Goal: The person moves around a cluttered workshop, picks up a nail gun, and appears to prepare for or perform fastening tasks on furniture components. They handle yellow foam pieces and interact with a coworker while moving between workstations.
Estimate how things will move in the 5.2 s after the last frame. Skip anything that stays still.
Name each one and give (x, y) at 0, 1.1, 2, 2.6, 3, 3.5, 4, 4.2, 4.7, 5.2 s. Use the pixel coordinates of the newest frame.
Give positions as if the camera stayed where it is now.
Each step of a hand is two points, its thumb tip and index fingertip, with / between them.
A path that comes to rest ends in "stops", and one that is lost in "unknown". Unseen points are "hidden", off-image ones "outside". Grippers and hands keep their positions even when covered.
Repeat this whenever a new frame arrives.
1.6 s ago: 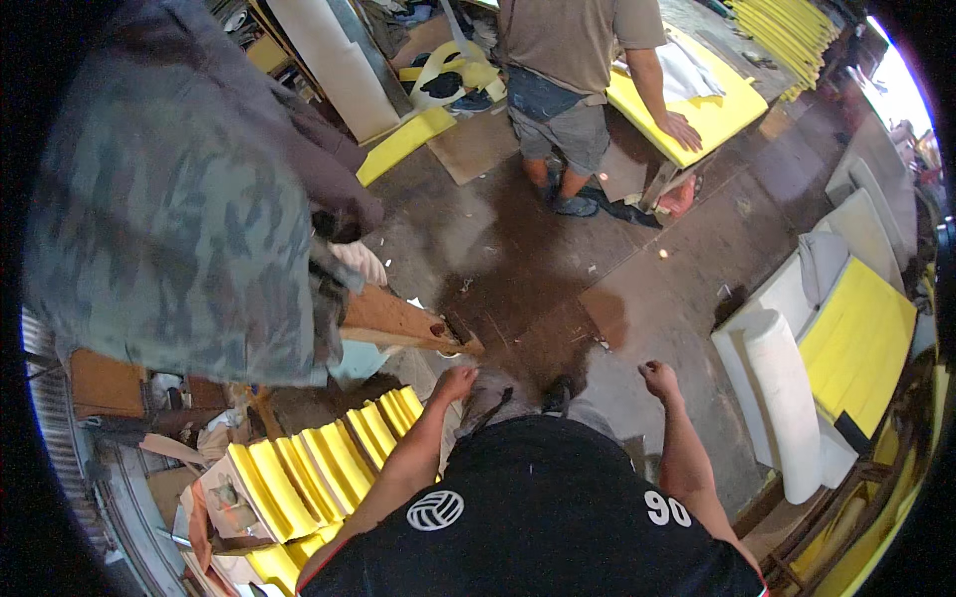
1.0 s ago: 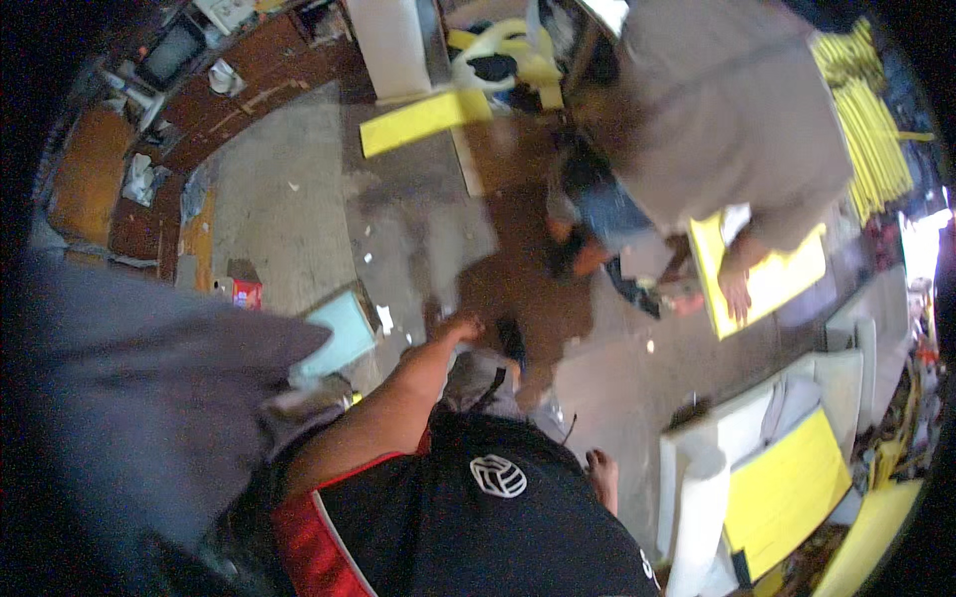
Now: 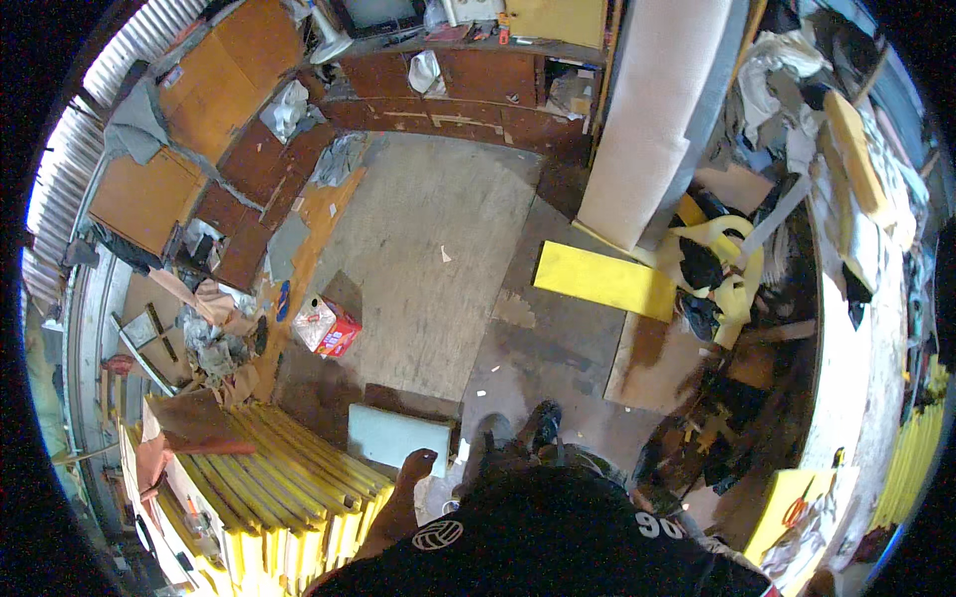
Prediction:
silver and grey pneumatic staple gun: hidden (474, 27) (484, 18) (448, 13) (462, 32) (473, 53) (475, 49) (471, 45) (473, 39) (481, 48)
left hand: (435, 459)/(435, 456) (383, 236)/(388, 237) (386, 161)/(387, 165) (417, 19)/(435, 18) (425, 25)/(447, 19) (426, 39)/(461, 33) (434, 44)/(458, 38) (438, 43)/(459, 30) (450, 48)/(465, 44) (467, 45)/(469, 55)
right hand: (634, 493)/(639, 496) (502, 96)/(509, 98) (482, 20)/(495, 21) (449, 6)/(447, 11) (475, 35)/(463, 32) (496, 62)/(481, 54) (477, 42)/(480, 47) (474, 43)/(476, 48) (473, 30)/(474, 40) (481, 92)/(486, 102)

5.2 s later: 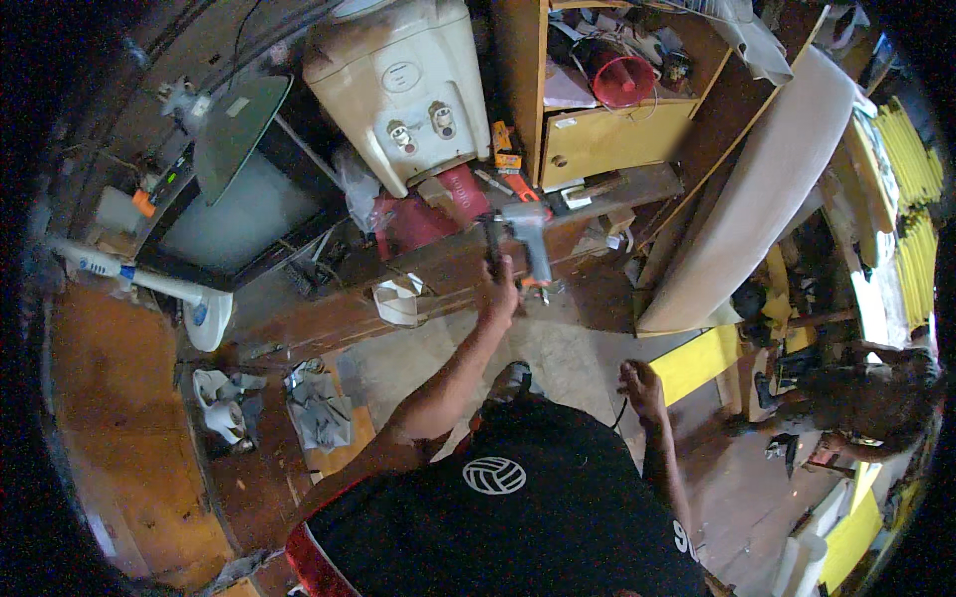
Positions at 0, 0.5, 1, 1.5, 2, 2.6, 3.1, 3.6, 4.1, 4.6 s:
silver and grey pneumatic staple gun: (518, 243) (457, 204) (462, 203) (464, 199) (464, 191) hidden hidden hidden hidden hidden
left hand: (506, 257)/(499, 261) (476, 214)/(460, 214) (472, 217)/(448, 221) (476, 216)/(441, 205) (473, 224)/(445, 206) (635, 404)/(630, 394) (704, 411)/(698, 398) (758, 456)/(755, 448) (793, 482)/(788, 476) (842, 515)/(840, 511)
right hand: (627, 365)/(623, 363) (602, 417)/(610, 419) (612, 426)/(616, 437) (608, 421)/(613, 426) (621, 443)/(623, 448) (656, 523)/(647, 528) (663, 533)/(654, 537) (693, 541)/(686, 546) (775, 556)/(771, 558) (752, 582)/(745, 585)

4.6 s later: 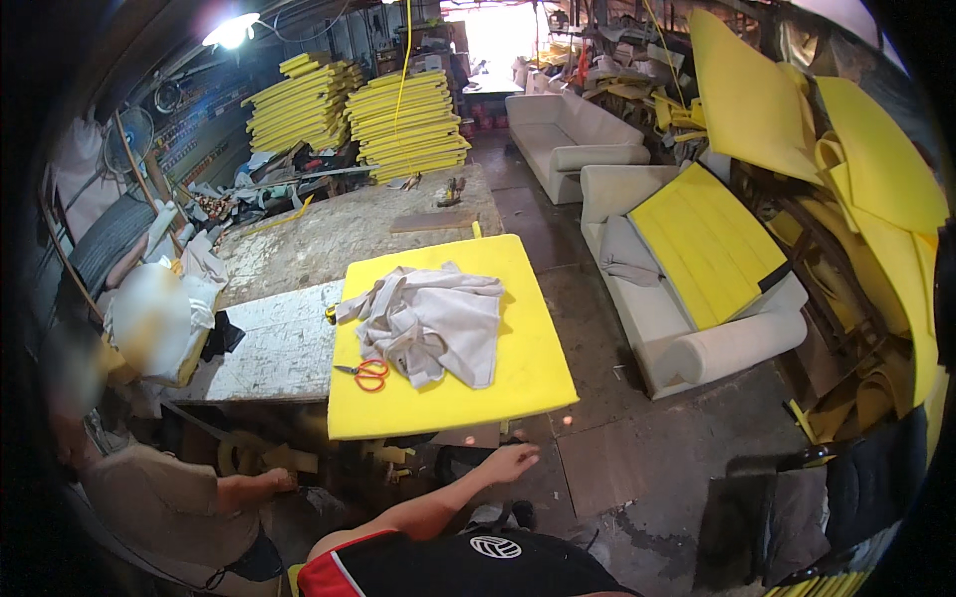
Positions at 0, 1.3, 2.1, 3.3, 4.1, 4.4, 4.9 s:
left hand: (536, 460)/(535, 451) (568, 287)/(559, 287) (521, 214)/(512, 217) (471, 153)/(466, 157) (388, 148)/(383, 152) (370, 176)/(367, 183) (402, 204)/(392, 216)
right hand: (635, 577)/(640, 579) (650, 318)/(653, 326) (595, 231)/(599, 235) (503, 154)/(503, 157) (426, 155)/(426, 156) (397, 128)/(390, 128) (385, 148)/(371, 148)

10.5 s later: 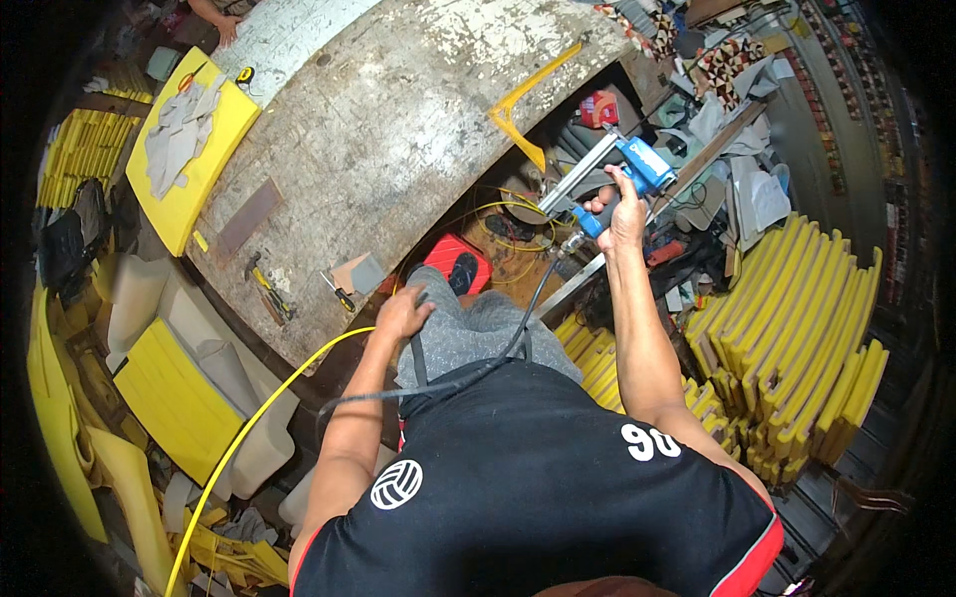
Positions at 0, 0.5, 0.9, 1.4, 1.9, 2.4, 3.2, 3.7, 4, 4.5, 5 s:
blue pneumatic nail gun: (608, 181) (599, 213) (473, 278) (399, 267) (380, 221) (382, 253) stops
black air hose: (456, 384) (400, 158) (378, 380) (292, 319) (281, 233) (303, 295) (350, 393) stops
left hand: (433, 307)/(423, 284) (432, 300)/(429, 277) (431, 281)/(441, 264) (369, 255)/(385, 251) (351, 209)/(360, 213) (442, 300)/(434, 274) (462, 439)/(463, 430) (448, 455)/(448, 447) (388, 438)/(380, 432) (426, 390)/(421, 384) (468, 357)/(460, 350)
right hand: (619, 172)/(607, 170) (632, 213)/(612, 208) (491, 270)/(480, 254) (447, 353)/(449, 340) (478, 412)/(485, 410) (439, 439)/(440, 438) (412, 486)/(410, 483) (462, 502)/(459, 500) (486, 486)/(488, 485) (512, 432)/(516, 428) (571, 370)/(570, 368)

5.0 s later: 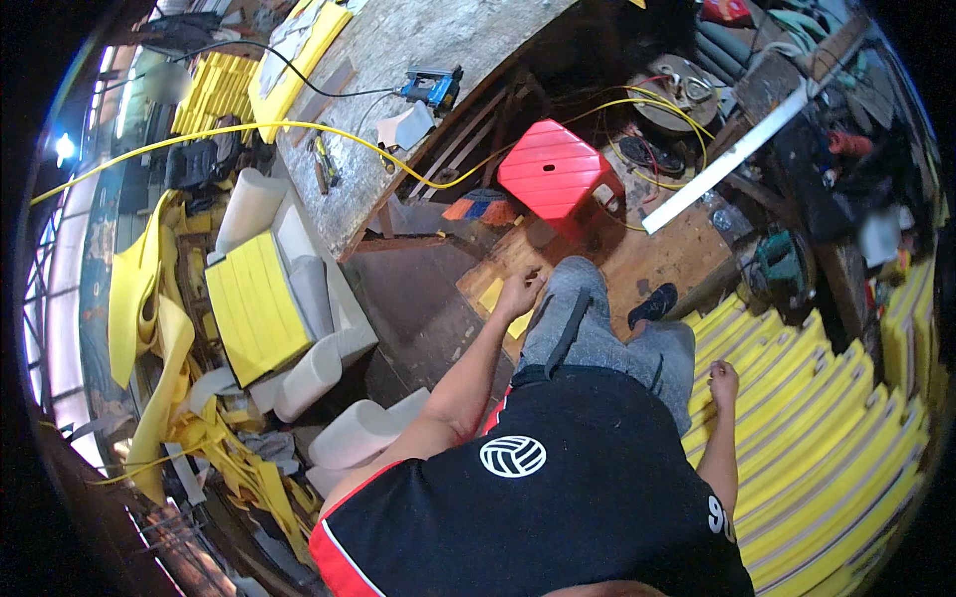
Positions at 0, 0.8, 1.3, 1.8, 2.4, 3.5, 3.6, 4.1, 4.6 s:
blue pneumatic nail gun: (433, 90) (439, 94) (436, 76) (449, 51) (459, 31) (503, 49) (488, 33) stops
black air hose: (291, 69) (286, 67) (290, 54) (284, 35) (300, 7) outside outside outside outside
left hand: (543, 273)/(537, 265) (440, 97)/(429, 114) (438, 79)/(434, 82) (449, 61)/(447, 62) (457, 44)/(469, 36) (500, 61)/(516, 58) (495, 60)/(496, 59) (491, 56)/(492, 51) (483, 60)/(498, 51)
right hand: (715, 363)/(715, 362) (716, 293)/(719, 297) (721, 303)/(725, 306) (720, 295)/(722, 297) (722, 293)/(725, 296) (540, 28)/(541, 16) (543, 33)/(542, 22) (550, 40)/(554, 34) (540, 51)/(544, 41)

